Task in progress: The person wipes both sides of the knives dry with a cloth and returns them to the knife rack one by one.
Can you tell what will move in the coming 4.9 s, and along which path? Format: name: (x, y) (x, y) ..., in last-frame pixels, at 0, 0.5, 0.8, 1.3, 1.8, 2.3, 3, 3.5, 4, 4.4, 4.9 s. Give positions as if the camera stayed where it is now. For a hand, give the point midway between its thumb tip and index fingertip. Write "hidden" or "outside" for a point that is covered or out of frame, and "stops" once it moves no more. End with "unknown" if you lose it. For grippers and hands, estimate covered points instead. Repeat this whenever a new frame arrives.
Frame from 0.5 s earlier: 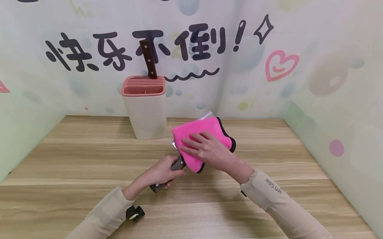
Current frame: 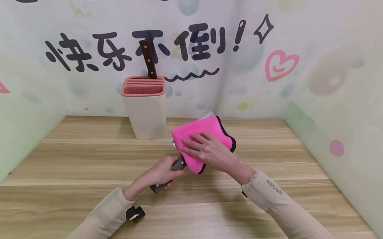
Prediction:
pink cloth with black trim: (202, 141) (207, 139) (212, 136) (220, 132) (227, 129) (230, 128) (226, 130) (223, 132) (214, 138) (206, 144) (203, 144)
right hand: (189, 149) (194, 146) (198, 140) (205, 133) (212, 128) (215, 126) unknown

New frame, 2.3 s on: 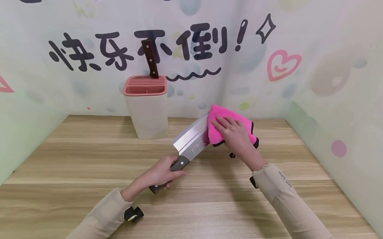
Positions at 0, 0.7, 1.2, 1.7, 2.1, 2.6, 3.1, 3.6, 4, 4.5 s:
pink cloth with black trim: (232, 127) (227, 130) (224, 132) (215, 138) (207, 143) (204, 144) (205, 142) (212, 139) (220, 135) (229, 132)

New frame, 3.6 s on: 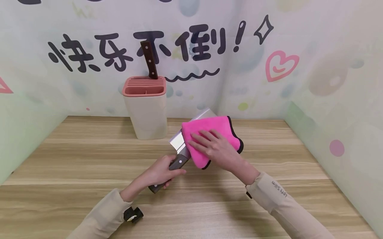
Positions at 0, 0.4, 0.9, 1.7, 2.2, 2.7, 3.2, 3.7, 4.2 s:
pink cloth with black trim: (211, 139) (219, 135) (228, 132) (234, 129) (232, 131) (229, 133) (218, 139) (210, 144) (206, 147)
right hand: (197, 145) (204, 137) (213, 131) (219, 128) unknown

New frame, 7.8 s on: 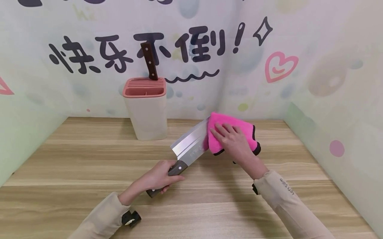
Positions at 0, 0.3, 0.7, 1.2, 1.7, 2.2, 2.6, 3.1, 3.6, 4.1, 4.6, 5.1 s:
pink cloth with black trim: (232, 135) (227, 138) (220, 140) (209, 146) (203, 148) (203, 147) (210, 142) (219, 138) (226, 133) (232, 131) stops
right hand: (216, 134) (211, 137) (204, 143) (194, 151) (190, 155) (190, 154) (196, 147) (204, 139) (211, 132) (217, 130) (218, 128) (215, 131)

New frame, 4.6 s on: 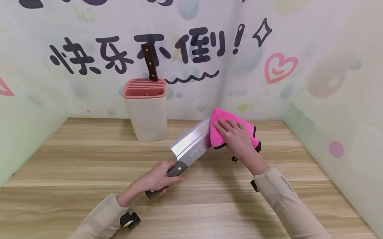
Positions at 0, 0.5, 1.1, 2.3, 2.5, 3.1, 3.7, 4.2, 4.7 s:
pink cloth with black trim: (233, 131) (231, 133) (222, 138) (202, 146) (201, 146) (210, 142) (223, 137) (231, 135) (232, 134)
right hand: (218, 129) (215, 132) (205, 138) (188, 154) (188, 154) (197, 148) (209, 138) (216, 132) (217, 132)

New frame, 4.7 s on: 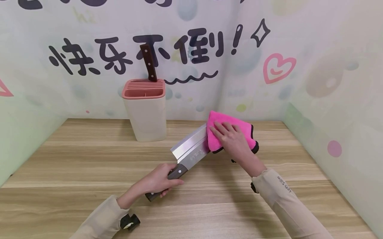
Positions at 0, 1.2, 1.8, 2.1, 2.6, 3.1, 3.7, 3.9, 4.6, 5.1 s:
pink cloth with black trim: (231, 133) (214, 140) (200, 144) (198, 145) (198, 145) (203, 142) (217, 137) (220, 136) (227, 134) (222, 137)
right hand: (216, 131) (198, 141) (186, 149) (184, 153) (184, 155) (191, 150) (202, 140) (205, 138) (213, 134) (206, 139)

